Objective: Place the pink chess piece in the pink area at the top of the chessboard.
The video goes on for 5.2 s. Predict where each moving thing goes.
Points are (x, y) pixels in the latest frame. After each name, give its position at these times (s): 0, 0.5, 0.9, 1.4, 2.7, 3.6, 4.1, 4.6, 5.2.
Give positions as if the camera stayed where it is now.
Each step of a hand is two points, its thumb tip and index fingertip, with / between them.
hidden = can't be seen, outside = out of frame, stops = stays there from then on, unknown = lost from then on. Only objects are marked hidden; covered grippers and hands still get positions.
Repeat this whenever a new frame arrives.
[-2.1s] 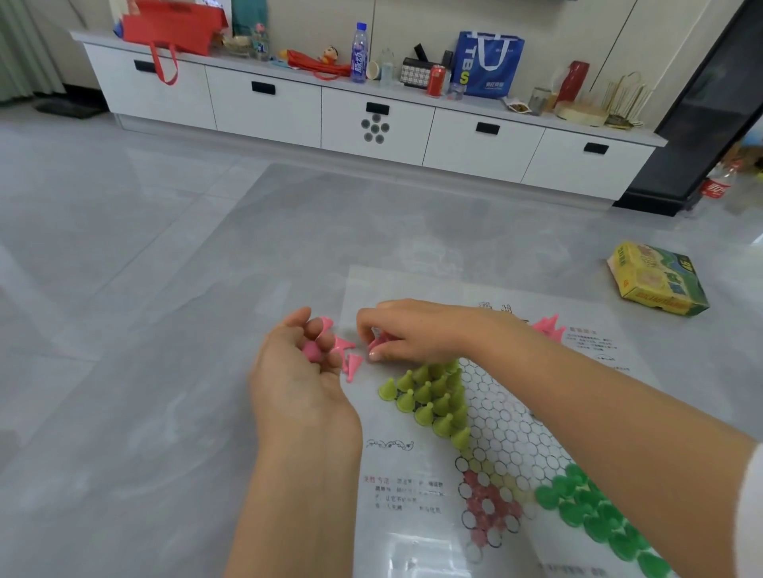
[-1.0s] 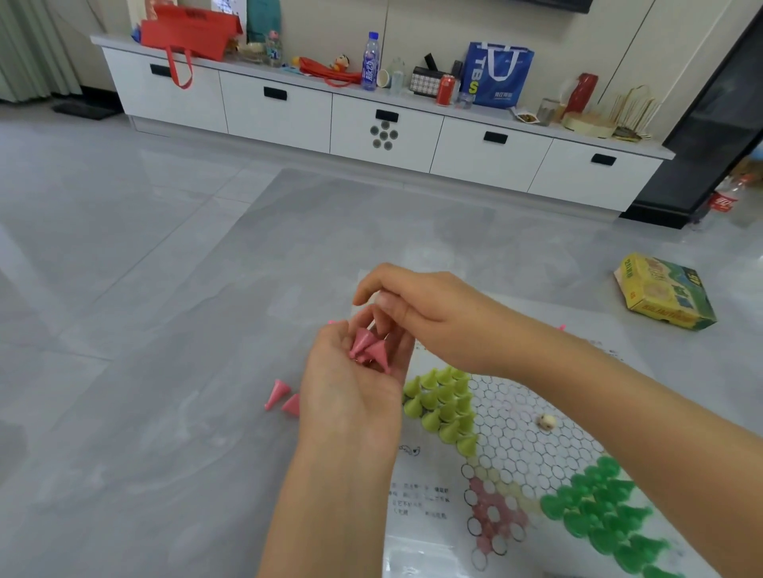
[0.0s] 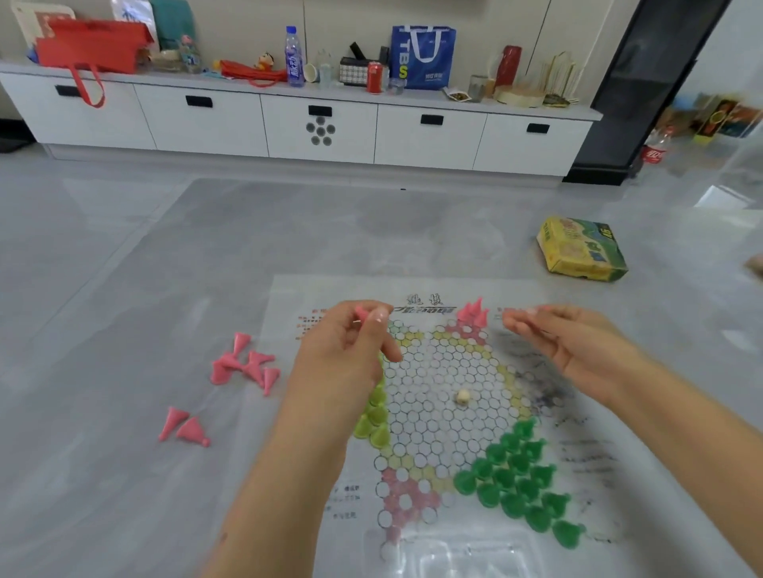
pink cone game piece: (362, 313) (396, 344) (389, 337) (387, 335) (402, 355) (469, 323) stops
pink cone game piece: (338, 362) (371, 364) (369, 363) (371, 363) (380, 368) (362, 350) (360, 348) (357, 351) (342, 330)
left hand: (380, 307)/(401, 310) (419, 336)/(432, 327) (410, 326)/(419, 342) (405, 323)/(407, 344) (427, 335)/(407, 344) (364, 346)/(390, 339) (365, 337)/(385, 335) (342, 325)/(373, 315) (346, 333)/(366, 317)
right hand: (525, 309)/(521, 309) (494, 323)/(493, 324) (495, 335)/(498, 322) (488, 328)/(488, 325) (408, 343)/(402, 345) (472, 315)/(466, 323) (480, 295)/(469, 310) (354, 372)/(337, 361) (355, 350)/(346, 350)

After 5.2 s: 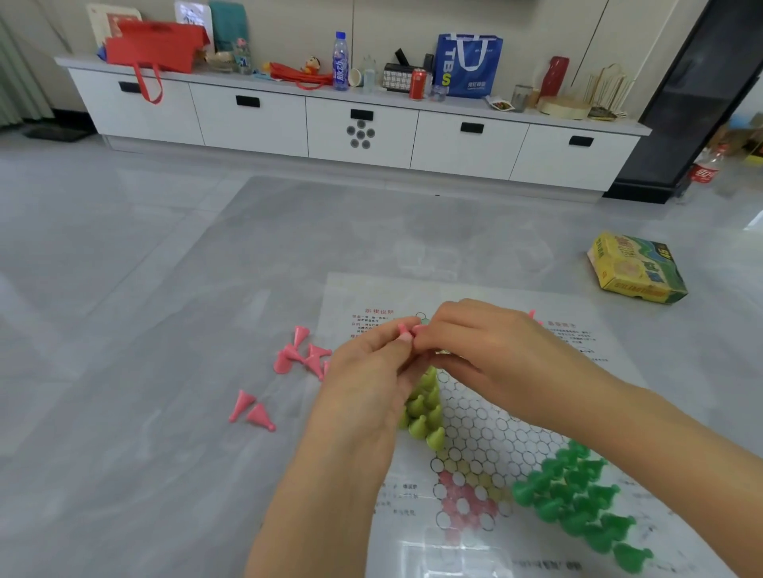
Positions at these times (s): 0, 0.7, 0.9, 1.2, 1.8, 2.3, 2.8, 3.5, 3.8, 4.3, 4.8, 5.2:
pink cone game piece: (405, 331) (519, 281) (522, 282) (514, 323) (504, 330) stops
pink cone game piece: (333, 375) (334, 378) (335, 375) (333, 349) (347, 340) (348, 334) (380, 334) (472, 289) (575, 341) (549, 359) stops
pink cone game piece: hidden hidden hidden hidden (328, 350) (330, 345) (353, 341) (389, 336) (406, 334) stops
left hand: (411, 335)/(430, 321) (333, 364)/(327, 360) (331, 366)/(330, 363) (327, 340)/(330, 349) (345, 329)/(347, 319) (341, 323)/(352, 321) (376, 324)/(387, 342) (377, 312)/(410, 320) (414, 333)/(440, 328) (415, 340)/(437, 323) stops
right hand: (426, 353)/(412, 351) (533, 283)/(523, 276) (536, 281)/(525, 278) (516, 310)/(512, 315) (505, 314)/(501, 319) (508, 315)/(504, 325) (461, 305)/(444, 298) (483, 282)/(474, 279) (581, 328)/(572, 333) (556, 343)/(545, 350) (551, 344)/(540, 353) (548, 344)/(539, 354)

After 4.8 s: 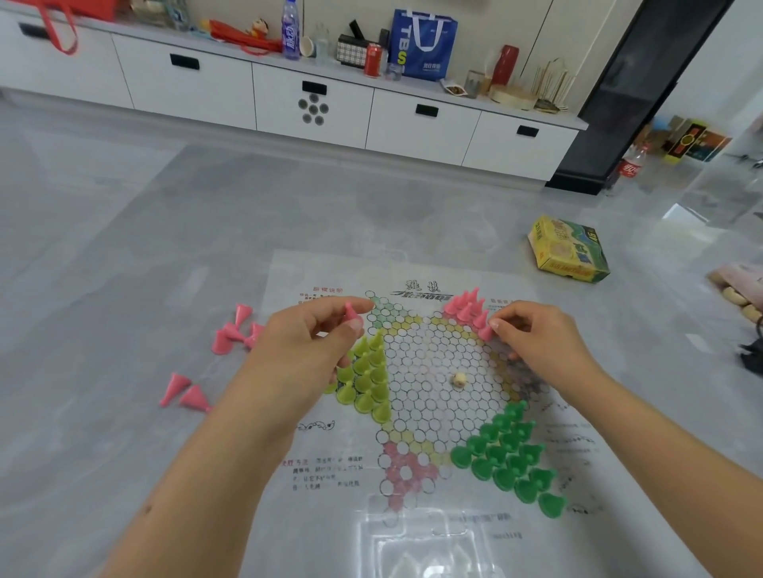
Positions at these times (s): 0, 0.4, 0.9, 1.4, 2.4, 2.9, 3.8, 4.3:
pink cone game piece: (352, 315) (349, 313) (334, 303) (147, 297) (186, 314) (250, 316) (366, 320) (380, 315)
pink cone game piece: hidden hidden hidden (258, 337) (244, 296) (250, 312) hidden hidden
pink cone game piece: hidden hidden hidden hidden hidden (248, 330) (355, 350) (361, 344)
left hand: (357, 316)/(379, 299) (356, 313)/(377, 295) (342, 303)/(359, 286) (147, 279)/(170, 260) (196, 287)/(212, 269) (227, 281)/(273, 270) (367, 312)/(388, 297) (383, 310)/(400, 293)
right hand: (492, 319)/(482, 327) (489, 319)/(481, 328) (492, 275)/(479, 287) (245, 354)/(222, 303) (225, 278)/(214, 271) (236, 291)/(222, 288) (372, 328)/(372, 327) (378, 310)/(379, 317)

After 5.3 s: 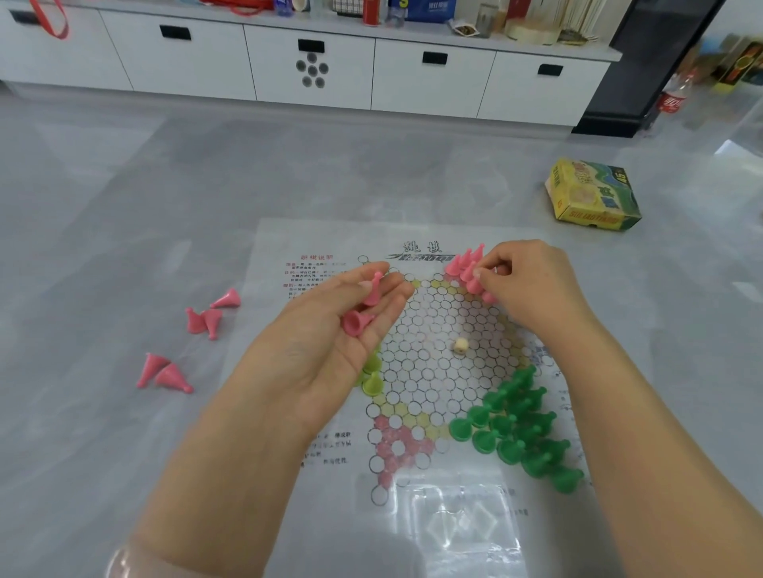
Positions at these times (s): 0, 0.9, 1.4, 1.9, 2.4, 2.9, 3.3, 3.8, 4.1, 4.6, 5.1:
pink cone game piece: (373, 291) (370, 289) (381, 289) (430, 240) (453, 275) (454, 278) (454, 278) (445, 279) stops
pink cone game piece: (355, 322) (353, 319) (362, 324) (354, 324) (348, 317) (347, 317) (347, 317) (267, 318) (80, 349) (76, 343) (92, 340)
pink cone game piece: (228, 299) (228, 299) (228, 299) (228, 299) (228, 299) (228, 299) (228, 299) (228, 299) (228, 299) (226, 305) (191, 325)
pink cone game piece: (194, 322) (194, 322) (194, 322) (194, 322) (194, 322) (194, 322) (194, 322) (194, 322) (194, 322) (186, 320) (178, 318)
left hand: (380, 289)/(396, 271) (378, 288)/(395, 268) (381, 288)/(399, 265) (370, 295)/(389, 273) (360, 279)/(382, 266) (360, 278)/(379, 266) (358, 276)/(378, 265) (281, 271)/(300, 257) (98, 312)/(98, 282) (83, 306)/(92, 281) (101, 301)/(116, 277)
right hand: (475, 271)/(467, 281) (478, 273)/(463, 280) (383, 263)/(369, 265) (440, 226)/(434, 239) (460, 264)/(451, 271) (457, 263)/(450, 272) (460, 258)/(450, 269) (375, 199)/(368, 216) (215, 303)/(204, 262) (202, 331)/(180, 303) (190, 315)/(188, 312)

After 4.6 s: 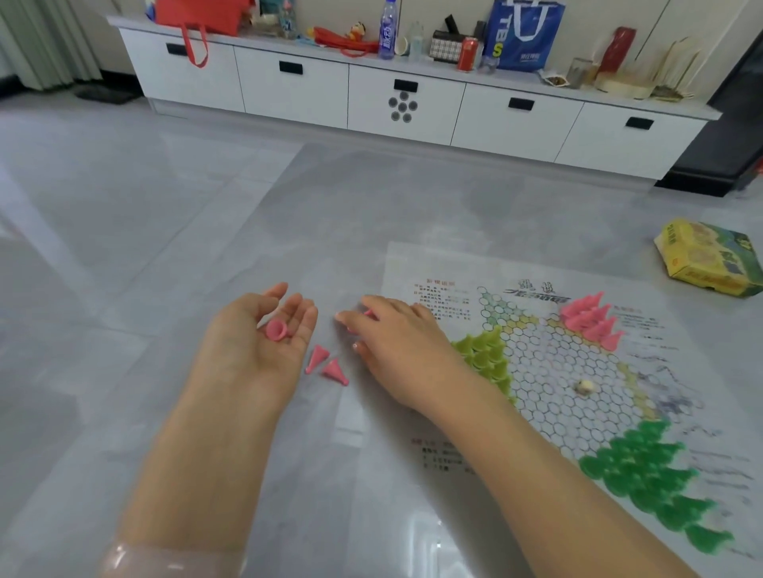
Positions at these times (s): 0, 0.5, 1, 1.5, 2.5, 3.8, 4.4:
pink cone game piece: (275, 329) (289, 329) (315, 327) (391, 338) (627, 265) (562, 315) hidden
pink cone game piece: (368, 315) (347, 328) (321, 344) (357, 343) (430, 340) (451, 339) (478, 334)
pink cone game piece: (343, 322) (337, 319) (330, 317) (355, 320) (403, 328) (421, 317) (451, 318)
pink cone game piece: hidden hidden hidden hidden (419, 319) (436, 310) (474, 316)
left hand: (282, 299)/(296, 281) (298, 298)/(315, 280) (336, 306)/(346, 294) (384, 296)/(428, 292) (424, 305)/(450, 286) (432, 293)/(456, 275) (464, 299)/(493, 287)
right hand: (355, 334)/(336, 308) (357, 319)/(350, 317) (452, 248)/(431, 249) (385, 317)/(366, 303) (634, 259)/(625, 255) (555, 300)/(555, 301) (485, 326)/(464, 314)

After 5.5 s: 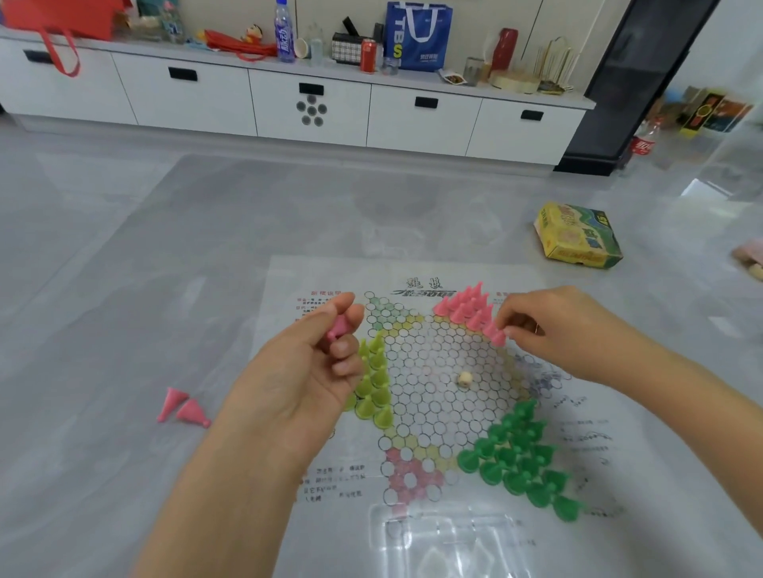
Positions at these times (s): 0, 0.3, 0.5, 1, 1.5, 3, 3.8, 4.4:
pink cone game piece: (339, 325) (340, 327) (340, 327) (340, 327) (342, 329) (216, 321) (352, 347) (333, 331)
pink cone game piece: hidden hidden hidden hidden hidden (226, 339) (345, 368) (331, 348)
pink cone game piece: (172, 400) (172, 400) (172, 400) (172, 400) (172, 400) (246, 327) hidden hidden
pink cone game piece: (192, 412) (192, 412) (192, 412) (192, 412) (192, 412) (260, 292) (370, 315) (434, 279)
left hand: (345, 306)/(358, 297) (345, 308)/(362, 296) (346, 309)/(363, 297) (344, 308)/(362, 296) (352, 311)/(369, 296) (237, 296)/(245, 288) (361, 298)/(386, 321) (335, 287)/(368, 299)
right hand: (501, 326)/(491, 329) (498, 329)/(488, 334) (501, 327)/(489, 334) (497, 331)/(486, 338) (491, 316)/(475, 316) (261, 292)/(234, 276) (375, 308)/(374, 303) (447, 262)/(440, 270)

